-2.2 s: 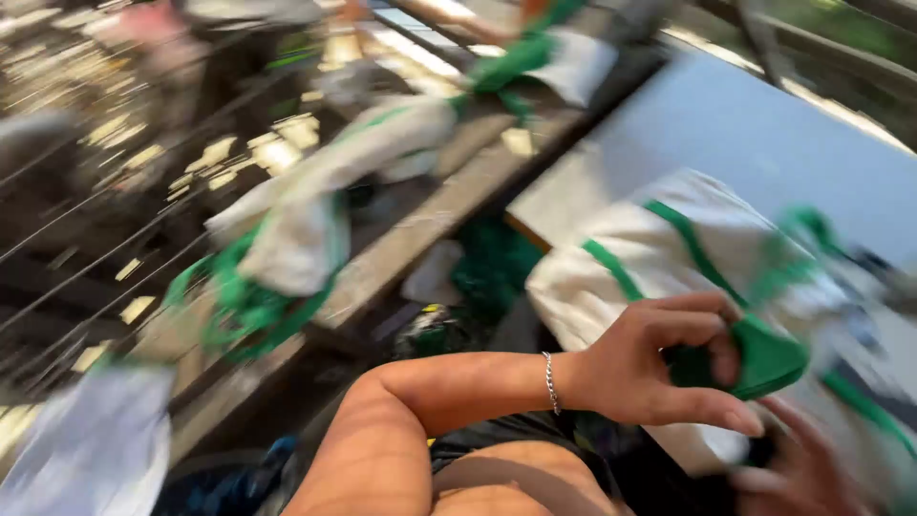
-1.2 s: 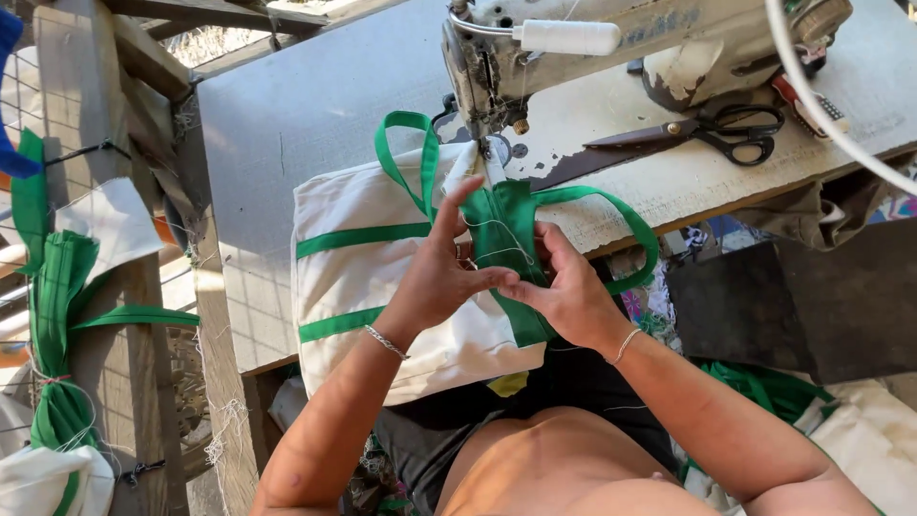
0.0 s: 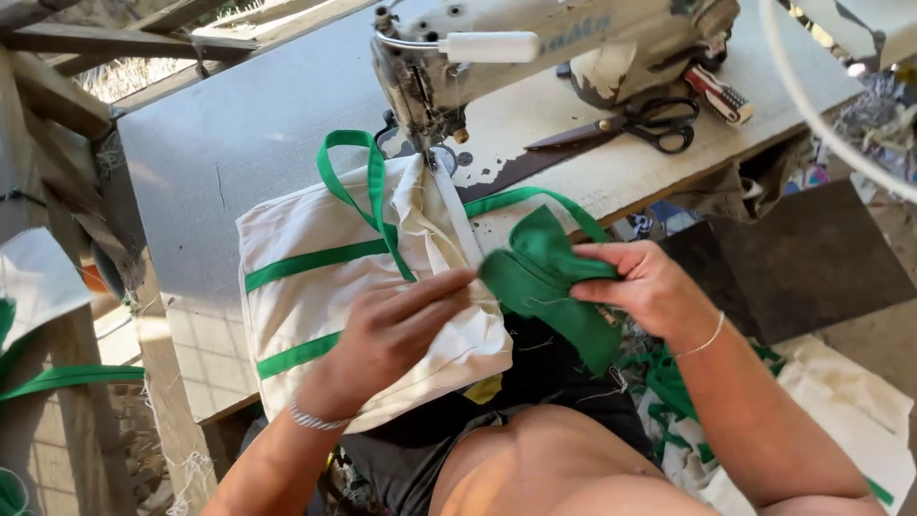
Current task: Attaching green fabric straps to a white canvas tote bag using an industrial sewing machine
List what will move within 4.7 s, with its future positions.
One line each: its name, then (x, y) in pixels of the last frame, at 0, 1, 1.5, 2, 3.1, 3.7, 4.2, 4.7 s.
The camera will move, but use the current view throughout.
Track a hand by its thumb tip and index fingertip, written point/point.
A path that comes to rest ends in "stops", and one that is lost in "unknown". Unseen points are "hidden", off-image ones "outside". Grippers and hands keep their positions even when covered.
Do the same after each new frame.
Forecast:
green zipper panel: (552, 284) (621, 216) (502, 286) (443, 252) (441, 271) stops
left hand: (452, 307)/(468, 296) (607, 378)/(574, 370) (506, 281)/(468, 186) (428, 214)/(429, 201) (444, 248)/(439, 208) (453, 245)/(436, 203) stops
right hand: (576, 295)/(561, 253) (662, 192)/(650, 185) (533, 306)/(516, 308) (440, 273)/(439, 255) (470, 239)/(465, 224) (464, 248)/(452, 225) (462, 247)/(458, 247) (453, 253)/(442, 222)

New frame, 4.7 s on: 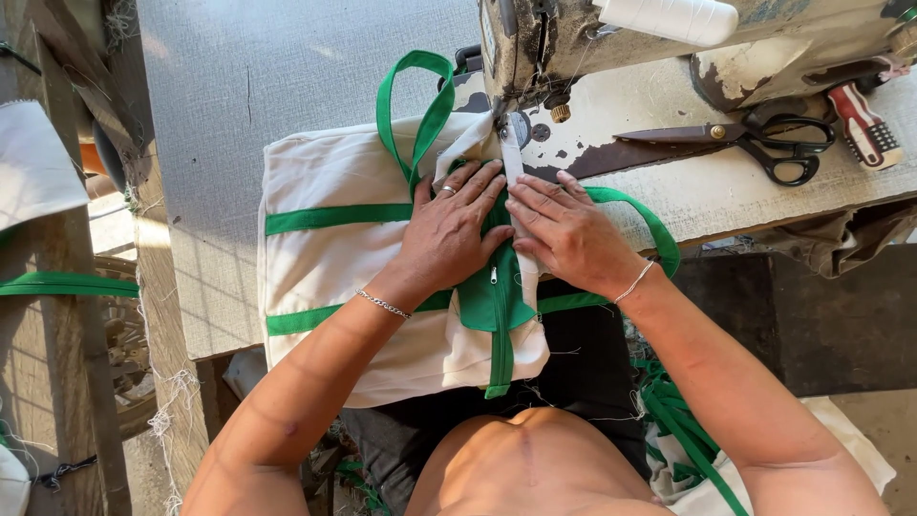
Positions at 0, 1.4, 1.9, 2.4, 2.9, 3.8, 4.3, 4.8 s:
white canvas tote bag with green straps: (394, 261) (409, 221) (425, 216) (419, 237) (418, 236) (409, 250) (403, 245) (397, 231)
green zipper panel: (491, 258) (487, 215) (488, 203) (488, 203) (495, 207) (547, 212) stops
left hand: (512, 228)/(505, 177) (510, 189)/(508, 155) (535, 325)/(526, 286) (552, 404)/(574, 315) (540, 400)/(515, 369) (464, 341)/(442, 262) (385, 277)/(373, 284) (479, 309)/(497, 302)
right hand: (509, 244)/(505, 205) (512, 206)/(506, 178) (566, 287)/(568, 279) (534, 339)/(545, 327) (515, 342)/(510, 321) (525, 351)/(523, 345) (512, 350)/(502, 335) (567, 316)/(566, 300)

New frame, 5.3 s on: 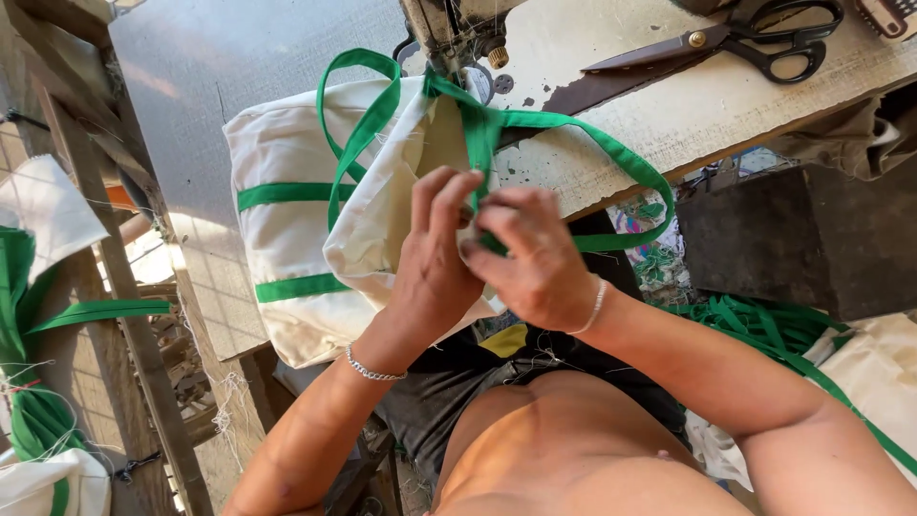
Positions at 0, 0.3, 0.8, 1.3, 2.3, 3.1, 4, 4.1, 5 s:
white canvas tote bag with green straps: (365, 222) (369, 213) (365, 215) (360, 215) (358, 219) (360, 226) (356, 217) (360, 212) (371, 153)
green zipper panel: (479, 155) (452, 168) (460, 164) (445, 163) (442, 161) (451, 156) (457, 161) (458, 160) (436, 160)
black-handled scissors: (711, 39) (711, 39) (711, 39) (711, 39) (711, 39) (711, 39) (711, 39) (711, 39) (722, 129)
left hand: (470, 231)/(476, 175) (447, 259)/(446, 243) (453, 255)/(456, 253) (465, 256)/(465, 247) (472, 250)/(476, 249) (475, 251)/(461, 272) (481, 255)/(461, 262) (482, 255)/(461, 263) (456, 236)/(445, 244)
right hand: (468, 248)/(457, 246) (516, 252)/(518, 243) (488, 274)/(500, 285) (486, 248)/(485, 210) (517, 267)/(524, 251) (768, 71)/(761, 26) (859, 154)/(845, 152) outside (760, 189)/(731, 149)

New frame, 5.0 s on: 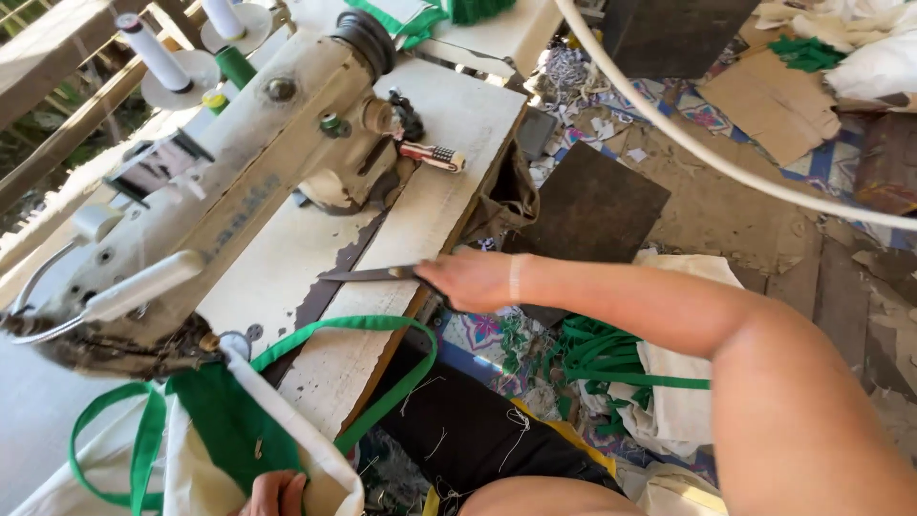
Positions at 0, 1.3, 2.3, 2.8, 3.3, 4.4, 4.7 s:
white canvas tote bag with green straps: (172, 466) outside outside outside outside outside outside
green zipper panel: (236, 427) (211, 459) (229, 438) (218, 454) (218, 454) (218, 454) (219, 436)
black-handled scissors: (405, 274) (407, 277) (358, 246) stops
left hand: (300, 470)/(294, 486) (392, 514)/outside (325, 499)/(314, 471) (344, 508)/(319, 509) (340, 501)/(318, 505) outside/(353, 498) (323, 479)/(319, 453)
right hand: (452, 291)/(422, 279) (424, 323)/(436, 287) outside (351, 512)/outside (363, 324)/(341, 321) (338, 504)/(324, 507) (345, 489)/(328, 500)

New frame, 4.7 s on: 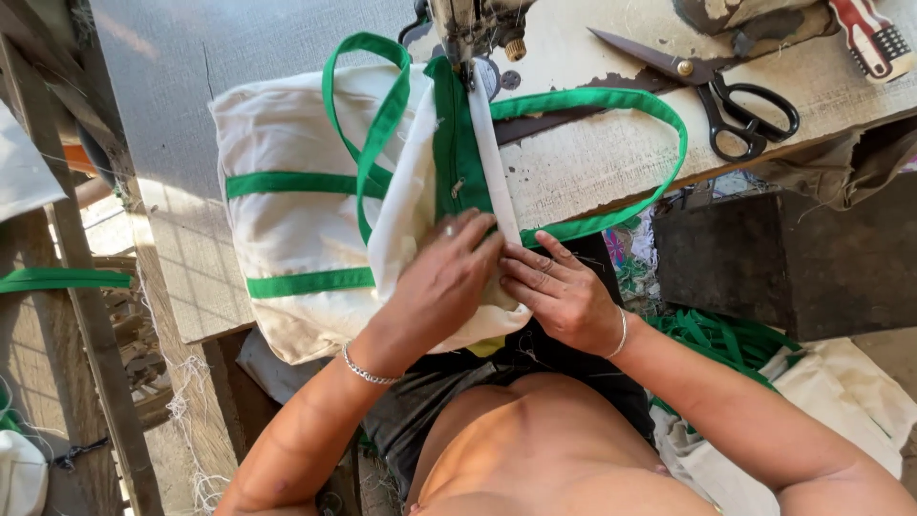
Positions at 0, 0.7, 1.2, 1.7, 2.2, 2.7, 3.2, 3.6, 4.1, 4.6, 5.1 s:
white canvas tote bag with green straps: (361, 212) (372, 206) (371, 205) (367, 203) (365, 206) (375, 208) (377, 208) (380, 200) (380, 198) (365, 207) (365, 208)
left hand: (492, 261)/(506, 239) (490, 208)/(498, 180) (512, 305)/(500, 290) (501, 310)/(512, 305) (506, 318)/(512, 331) (516, 250)/(521, 223) (492, 277)/(514, 236) (499, 287)/(517, 236) (507, 284)/(511, 238) (480, 327)/(513, 274) (485, 310)/(514, 267)
right hand: (518, 289)/(498, 284) (519, 290)/(501, 279) (514, 291)/(502, 282) (514, 286)/(499, 278) (521, 287)/(495, 279) (537, 283)/(516, 281) (536, 276)/(516, 271) (534, 276)/(514, 268) (537, 274)/(512, 266) (516, 280)/(493, 276) (524, 279)/(505, 269)

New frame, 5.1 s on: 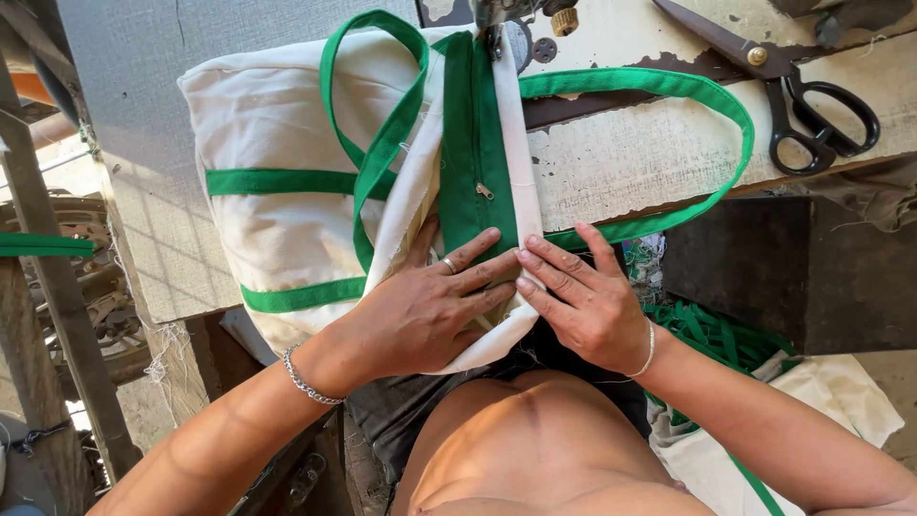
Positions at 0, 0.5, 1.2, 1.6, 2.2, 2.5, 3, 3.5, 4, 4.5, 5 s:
white canvas tote bag with green straps: (358, 198) (362, 194) (384, 191) (383, 168) (375, 143) (363, 151) (350, 158) (322, 137) (340, 131) (341, 135) (335, 140)
green zipper panel: (474, 151) (477, 142) (486, 140) (484, 120) (485, 89) (481, 94) (462, 95) (446, 95) (455, 93) (460, 99) (456, 104)
left hand: (489, 325)/(526, 280) (492, 319)/(520, 256) (519, 317)/(540, 260) (502, 292)/(526, 248) (499, 257)/(518, 215) (493, 267)/(512, 240) (507, 296)/(503, 271) (408, 260)/(416, 252) (459, 193)/(469, 198) (484, 217)/(487, 208) (468, 213)/(483, 204)
right hand: (537, 297)/(516, 283) (542, 292)/(523, 281) (556, 290)/(533, 272) (550, 266)/(527, 250) (543, 235)/(526, 217) (543, 238)/(525, 224) (537, 240)/(519, 233) (466, 238)/(459, 235) (502, 244)/(485, 237) (493, 247)/(476, 237) (495, 246)/(477, 238)

